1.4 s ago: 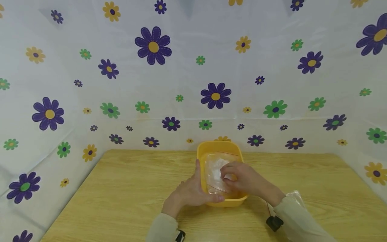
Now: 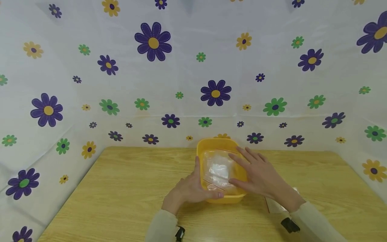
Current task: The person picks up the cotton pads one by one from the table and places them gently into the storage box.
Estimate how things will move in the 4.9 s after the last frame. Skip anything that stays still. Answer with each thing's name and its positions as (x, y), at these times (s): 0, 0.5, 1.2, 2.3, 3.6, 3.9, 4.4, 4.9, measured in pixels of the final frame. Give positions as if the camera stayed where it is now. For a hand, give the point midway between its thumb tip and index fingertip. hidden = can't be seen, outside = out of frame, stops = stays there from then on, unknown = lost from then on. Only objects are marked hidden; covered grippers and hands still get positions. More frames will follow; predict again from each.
cotton pad in clear zip bag: (283, 201) (283, 201) (283, 201) (285, 196) (271, 177) (255, 170) (239, 168) (225, 171)
right hand: (229, 166) (250, 168) (272, 182) (279, 197) (263, 175) (252, 169) (236, 167) (227, 172)

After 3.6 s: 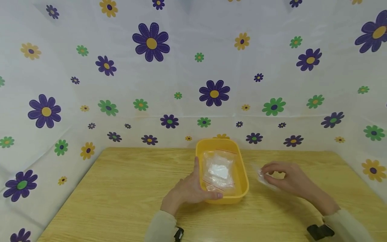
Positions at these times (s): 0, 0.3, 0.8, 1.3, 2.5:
cotton pad in clear zip bag: (270, 177) (254, 170) (238, 169) (224, 172) (218, 174)
right hand: (262, 175) (251, 169) (235, 167) (226, 173) (218, 183)

